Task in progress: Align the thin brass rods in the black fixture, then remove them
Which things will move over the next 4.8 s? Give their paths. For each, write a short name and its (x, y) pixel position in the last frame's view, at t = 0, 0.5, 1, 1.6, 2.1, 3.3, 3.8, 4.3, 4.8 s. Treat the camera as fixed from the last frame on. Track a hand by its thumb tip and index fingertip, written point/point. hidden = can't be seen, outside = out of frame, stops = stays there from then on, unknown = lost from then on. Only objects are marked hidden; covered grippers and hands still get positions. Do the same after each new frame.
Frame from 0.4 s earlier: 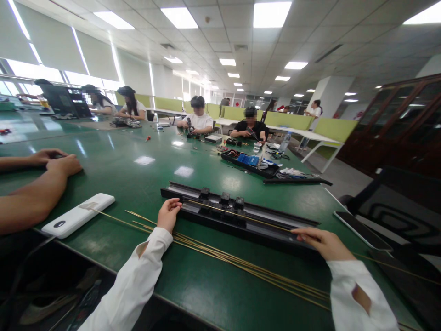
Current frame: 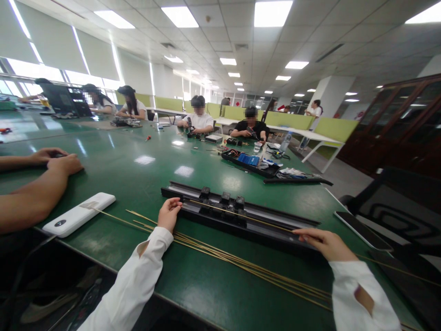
right hand: (302, 237)/(294, 231) (302, 238)/(295, 233) (266, 231)/(261, 219) (266, 226)/(255, 220) (265, 225)/(256, 221) (267, 226)/(258, 222) stops

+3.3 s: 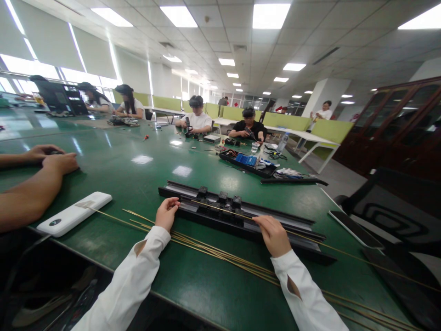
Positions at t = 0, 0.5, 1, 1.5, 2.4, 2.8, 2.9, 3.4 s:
right hand: (261, 223)/(253, 220) (262, 223)/(253, 220) (262, 223)/(254, 220) (263, 223)/(255, 220) (269, 224)/(260, 222) stops

